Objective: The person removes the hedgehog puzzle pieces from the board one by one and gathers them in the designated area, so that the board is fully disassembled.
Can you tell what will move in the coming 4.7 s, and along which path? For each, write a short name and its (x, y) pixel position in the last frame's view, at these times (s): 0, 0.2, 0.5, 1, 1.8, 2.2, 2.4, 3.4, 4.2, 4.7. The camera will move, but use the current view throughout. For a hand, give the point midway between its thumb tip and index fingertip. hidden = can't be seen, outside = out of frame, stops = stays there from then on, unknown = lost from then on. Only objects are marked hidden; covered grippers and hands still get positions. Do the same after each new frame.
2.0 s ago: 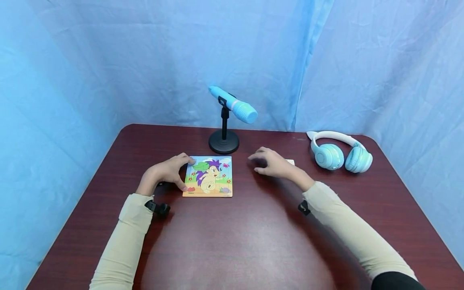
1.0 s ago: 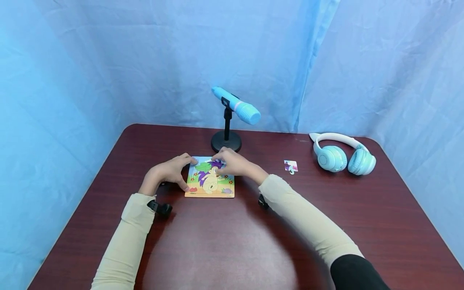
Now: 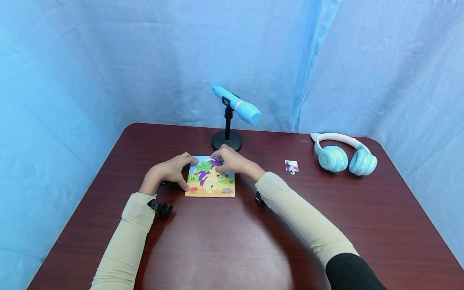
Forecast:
green and purple edge puzzle piece: (213, 164) (214, 162) (214, 162) (213, 163) (226, 164) (242, 164) (253, 164) (276, 165) (278, 165) hidden
right hand: (216, 163) (216, 163) (216, 164) (216, 164) (229, 164) (246, 164) (257, 165) (279, 166) (280, 166) (250, 164)

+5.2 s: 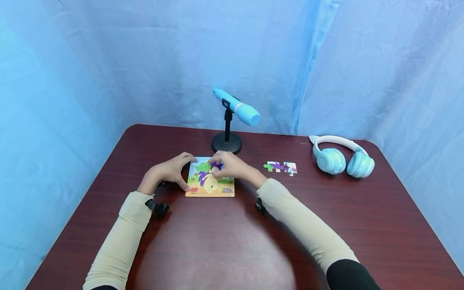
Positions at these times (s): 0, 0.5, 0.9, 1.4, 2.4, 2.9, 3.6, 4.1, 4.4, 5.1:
blue and green corner puzzle piece: (199, 164) (199, 164) (199, 164) (199, 164) (200, 164) (200, 164) (214, 164) (227, 164) (237, 166) (254, 166)
right hand: (214, 167) (207, 166) (205, 165) (205, 164) (206, 165) (206, 165) (218, 164) (232, 164) (242, 165) (259, 166)

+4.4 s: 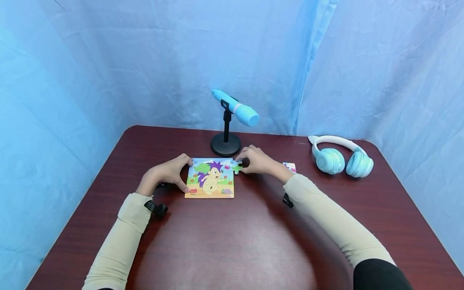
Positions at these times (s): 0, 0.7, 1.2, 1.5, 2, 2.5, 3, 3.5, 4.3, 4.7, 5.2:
blue and green corner puzzle piece: (236, 167) (253, 166) stops
right hand: (242, 165) (258, 167) (261, 167) (262, 166) (250, 166) (228, 175) (220, 181) (219, 181) (220, 181) (220, 180) (222, 178)

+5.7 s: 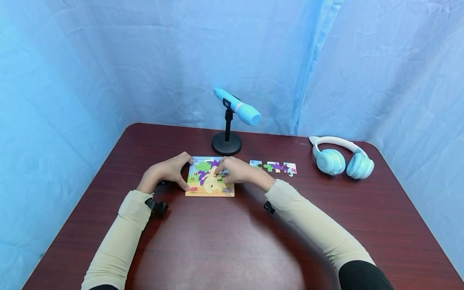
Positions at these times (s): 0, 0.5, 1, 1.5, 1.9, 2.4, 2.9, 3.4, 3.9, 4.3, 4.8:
edge puzzle piece with hedgehog snout and flowers: (224, 175) (225, 175) (230, 175) (251, 179) (268, 180) (283, 183) (288, 183) stops
right hand: (223, 177) (223, 177) (228, 176) (252, 180) (268, 181) (284, 183) (289, 184) (290, 185) (290, 184) (279, 183) (241, 182)

